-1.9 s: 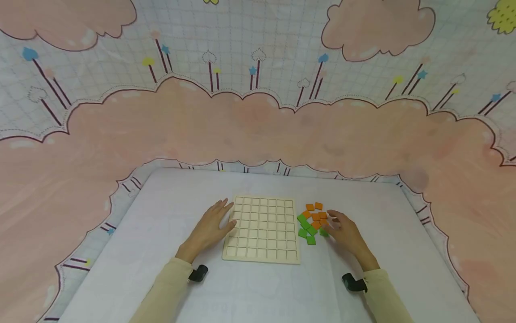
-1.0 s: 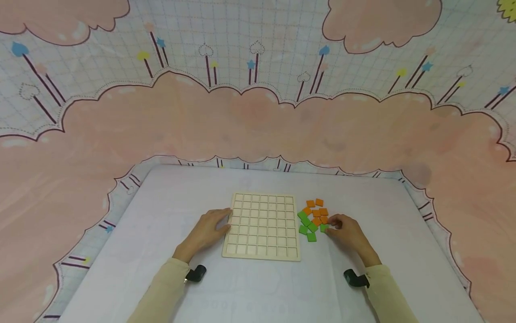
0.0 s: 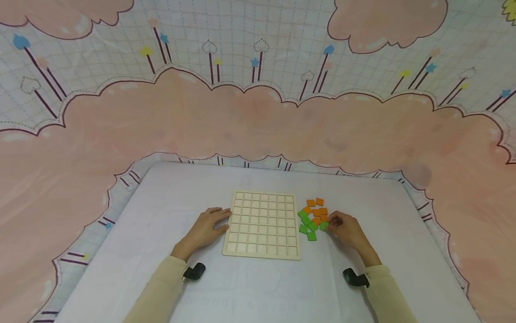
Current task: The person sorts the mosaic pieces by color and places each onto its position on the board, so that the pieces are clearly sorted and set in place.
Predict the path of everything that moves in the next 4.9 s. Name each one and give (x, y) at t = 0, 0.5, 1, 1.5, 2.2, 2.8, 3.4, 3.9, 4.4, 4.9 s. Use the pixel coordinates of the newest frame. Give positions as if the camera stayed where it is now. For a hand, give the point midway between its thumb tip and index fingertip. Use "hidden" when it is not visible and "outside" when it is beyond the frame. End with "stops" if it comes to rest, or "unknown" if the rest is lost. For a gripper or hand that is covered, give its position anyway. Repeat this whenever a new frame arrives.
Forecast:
green square mosaic tile: (323, 226) (316, 218) (305, 212) (289, 208) (273, 206) (258, 205) (242, 206) (237, 209) stops
right hand: (323, 224) (314, 216) (303, 211) (286, 207) (270, 205) (255, 204) (239, 204) (235, 206) stops

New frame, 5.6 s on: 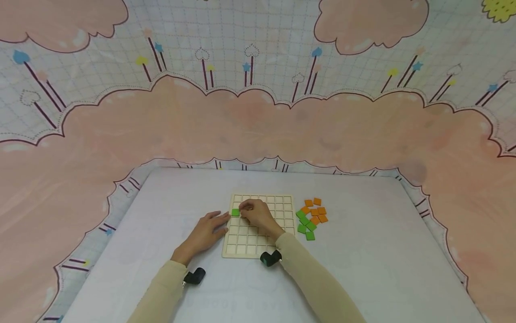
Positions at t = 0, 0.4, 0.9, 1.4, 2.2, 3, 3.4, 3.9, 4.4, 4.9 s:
right hand: (234, 210) (235, 211) (236, 207) (246, 205) (271, 208) (296, 211) (303, 217) (307, 231) (306, 235) (306, 237)

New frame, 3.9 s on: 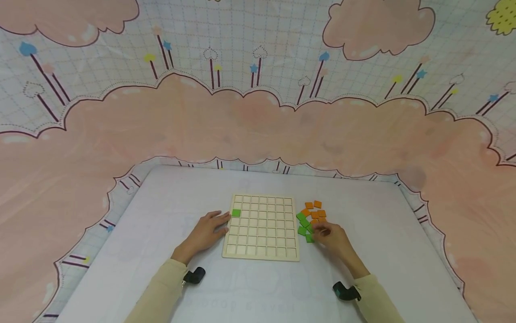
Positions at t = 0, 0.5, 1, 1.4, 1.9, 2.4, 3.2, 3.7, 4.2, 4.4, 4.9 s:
green square mosaic tile: (310, 239) (310, 237) (310, 239) (312, 239) (307, 230) (298, 221) (283, 217) (270, 213) (261, 214) (257, 214) (250, 212)
right hand: (307, 233) (306, 238) (306, 240) (308, 238) (305, 227) (295, 220) (279, 216) (266, 212) (257, 212) (254, 210) (247, 210)

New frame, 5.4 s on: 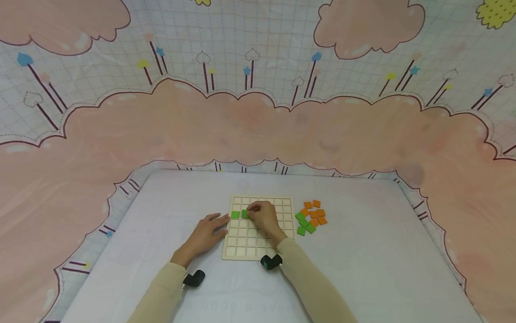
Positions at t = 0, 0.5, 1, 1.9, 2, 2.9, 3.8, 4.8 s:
right hand: (242, 211) (241, 212) (240, 212) (245, 211) (247, 211) (271, 218) (294, 224) (307, 228)

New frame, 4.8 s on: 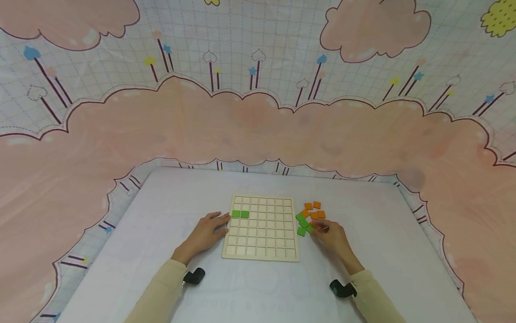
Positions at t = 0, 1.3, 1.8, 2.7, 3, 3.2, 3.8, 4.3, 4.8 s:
green square mosaic tile: (310, 229) (311, 232) (312, 233) (309, 226) (307, 224) (305, 223) (297, 219) (288, 218) (279, 216)
right hand: (307, 228) (307, 234) (308, 234) (308, 226) (306, 224) (304, 222) (294, 219) (285, 217) (276, 214)

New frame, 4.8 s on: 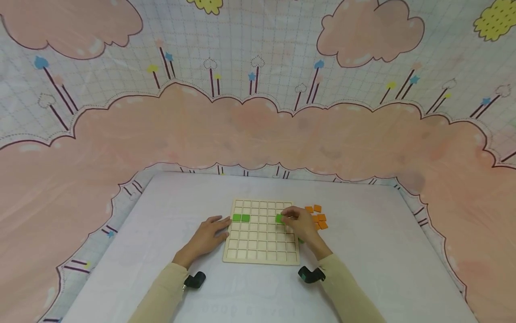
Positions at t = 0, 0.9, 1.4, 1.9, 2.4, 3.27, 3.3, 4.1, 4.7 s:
green square mosaic tile: (279, 219) (265, 214) (258, 214) (255, 215) stops
right hand: (276, 217) (262, 212) (255, 213) (252, 212) (251, 214) (251, 217) (251, 217) (251, 213) (256, 211)

